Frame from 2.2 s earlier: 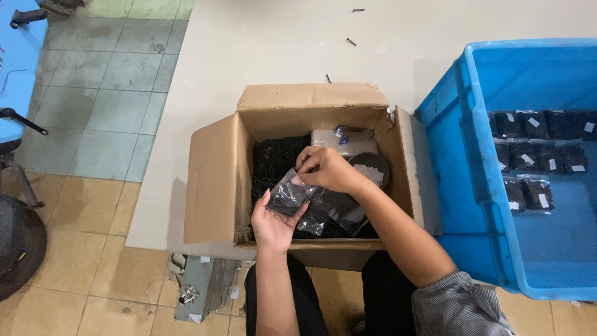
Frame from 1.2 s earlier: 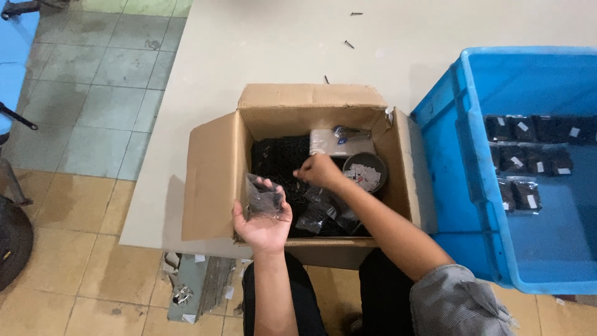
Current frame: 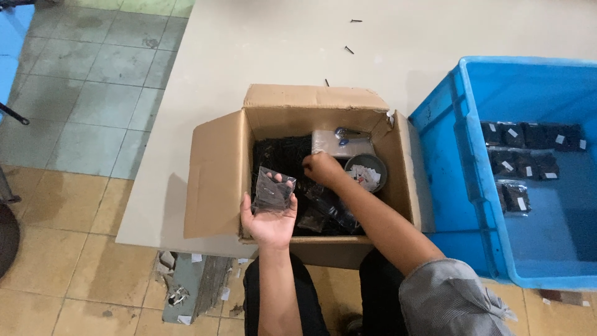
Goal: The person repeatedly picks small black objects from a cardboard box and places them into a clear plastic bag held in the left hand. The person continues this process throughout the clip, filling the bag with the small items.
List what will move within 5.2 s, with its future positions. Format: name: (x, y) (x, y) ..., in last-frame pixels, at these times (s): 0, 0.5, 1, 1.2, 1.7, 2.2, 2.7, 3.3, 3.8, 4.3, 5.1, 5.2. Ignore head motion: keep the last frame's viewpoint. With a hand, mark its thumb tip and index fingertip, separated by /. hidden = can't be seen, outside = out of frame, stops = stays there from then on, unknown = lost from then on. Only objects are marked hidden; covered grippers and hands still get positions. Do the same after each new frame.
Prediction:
small clear plastic bag of black screws: (273, 191) (272, 191) (293, 189) (301, 192) (309, 199) (313, 199) (319, 202) (321, 204) (325, 205) (323, 201) (275, 190) (275, 191)
left hand: (246, 195)/(268, 176) (246, 193)/(268, 176) (269, 186)/(285, 182) (279, 185)/(294, 183) (290, 188)/(303, 186) (292, 189)/(309, 185) (303, 191)/(318, 185) (304, 193)/(321, 187) (306, 193)/(324, 189) (302, 196)/(322, 185) (251, 192)/(262, 183) (252, 193)/(262, 182)
right hand: (307, 170)/(306, 168) (301, 176)/(301, 177) (324, 163)/(323, 159) (345, 182)/(343, 176) (330, 181)/(331, 179) (331, 192)/(331, 188) (333, 194)/(332, 193) (335, 196)/(334, 194) (338, 190)/(338, 188) (332, 204)/(331, 194) (304, 174)/(304, 175) (304, 186)/(308, 181)

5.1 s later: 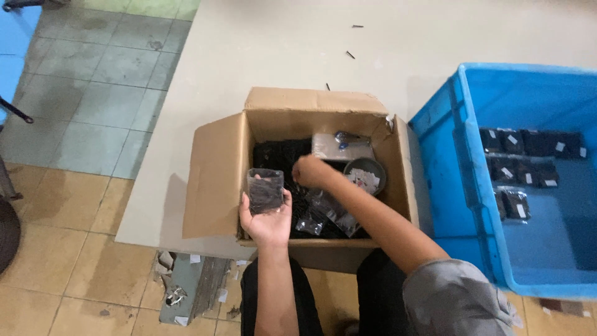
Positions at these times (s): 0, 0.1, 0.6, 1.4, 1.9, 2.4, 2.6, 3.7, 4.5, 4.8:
small clear plastic bag of black screws: (265, 190) (265, 191) (262, 191) (261, 191) (261, 191) (260, 191) (263, 192) (297, 196) (316, 208) (315, 207)
left hand: (240, 192)/(252, 184) (241, 193)/(252, 182) (235, 191)/(251, 185) (235, 193)/(250, 184) (234, 193)/(250, 187) (238, 193)/(249, 184) (241, 193)/(250, 185) (279, 187)/(290, 189) (297, 193)/(316, 193) (297, 193)/(315, 191)
right hand: (296, 176)/(296, 177) (298, 187)/(301, 182) (297, 193)/(302, 190) (306, 189)/(305, 190) (301, 177)/(299, 173) (295, 179)/(295, 176) (293, 170)/(297, 166) (341, 188)/(341, 186) (337, 199)/(334, 201) (329, 199)/(330, 195)

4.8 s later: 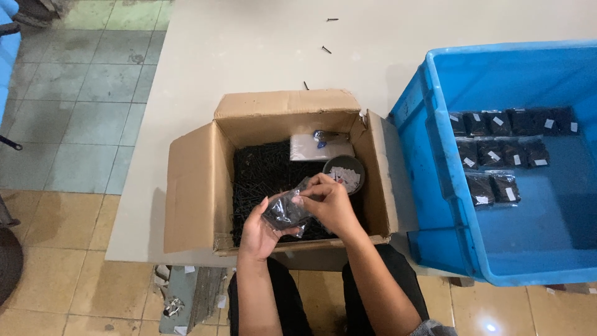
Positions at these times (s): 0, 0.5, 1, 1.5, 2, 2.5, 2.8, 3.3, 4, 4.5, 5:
small clear plastic bag of black screws: (285, 209) (287, 211) (278, 206) (245, 196) (240, 197) (241, 197) (241, 197) (245, 198) (274, 207) (278, 209) (270, 205)
left hand: (267, 196)/(287, 192) (268, 199)/(290, 193) (257, 199)/(275, 194) (220, 195)/(235, 185) (216, 193)/(229, 190) (217, 195)/(230, 192) (218, 195)/(230, 192) (221, 196)/(233, 192) (256, 200)/(272, 195) (255, 202)/(276, 193) (250, 200)/(267, 195)
right hand: (296, 200)/(297, 196) (295, 195)/(301, 196) (296, 183)/(301, 189) (287, 177)/(292, 177) (289, 175)/(295, 176) (291, 177)/(296, 176) (288, 172)/(290, 173) (294, 168)/(296, 168) (292, 207)/(294, 204) (298, 206)/(297, 204) (286, 199)/(279, 203)

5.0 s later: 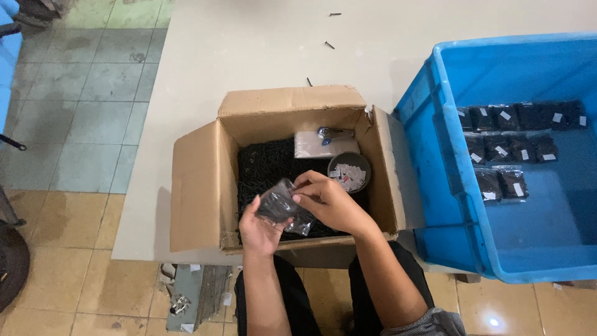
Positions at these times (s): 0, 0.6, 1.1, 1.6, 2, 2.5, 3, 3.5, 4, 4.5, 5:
small clear plastic bag of black screws: (278, 202) (247, 198) (247, 198) (247, 198) (249, 195) (263, 198) (261, 198) (269, 198) (270, 200) (279, 205) (273, 203)
pinch of small black screws: hidden hidden hidden hidden (288, 150) (288, 171) (282, 191) (283, 184) (285, 191) hidden hidden
left hand: (257, 198)/(273, 192) (218, 202)/(239, 182) (217, 199)/(238, 184) (219, 200)/(240, 184) (222, 194)/(239, 186) (237, 192)/(253, 191) (237, 198)/(254, 195) (242, 196)/(258, 195) (248, 198)/(262, 194) (261, 198)/(279, 189) (252, 199)/(270, 195)
right hand: (295, 195)/(287, 199) (278, 164)/(278, 166) (298, 161)/(301, 164) (286, 164)/(286, 162) (286, 150)/(284, 147) (300, 178)/(296, 166) (286, 196)/(279, 188) (295, 190)/(288, 185) (296, 195)/(288, 194) (294, 196)/(291, 193) (305, 203)/(289, 202)

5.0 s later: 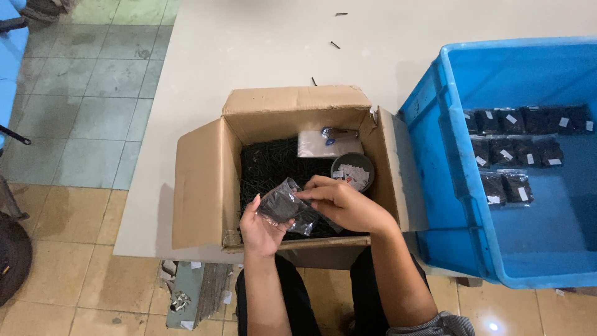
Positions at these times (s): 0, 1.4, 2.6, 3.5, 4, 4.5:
right hand: (314, 202)/(297, 201) (299, 220)/(284, 201) (303, 213)/(299, 206) (308, 200)/(301, 187) (304, 202)/(303, 191) (300, 198)/(291, 195)

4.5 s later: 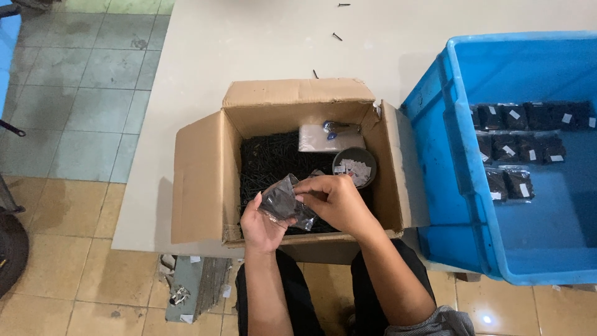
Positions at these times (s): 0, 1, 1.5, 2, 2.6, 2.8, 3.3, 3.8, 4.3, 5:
small clear plastic bag of black screws: (280, 199) (277, 199) (280, 197) (285, 196) (282, 196) (278, 198) (286, 199) (290, 200) (282, 197) (247, 191)
left hand: (260, 194)/(278, 188) (256, 187)/(284, 182) (254, 190)/(278, 185) (258, 192)/(283, 180) (255, 192)/(279, 180) (252, 194)/(280, 181) (262, 194)/(287, 185) (261, 195)/(287, 184) (254, 192)/(280, 183) (221, 195)/(238, 176)
right hand: (301, 193)/(291, 190) (298, 204)/(289, 195) (312, 198)/(300, 193) (321, 191)/(315, 187) (312, 192)/(301, 193) (309, 195)/(295, 198) (310, 204)/(306, 204) (316, 193)/(315, 196) (304, 189)/(301, 190) (308, 147)/(307, 155)

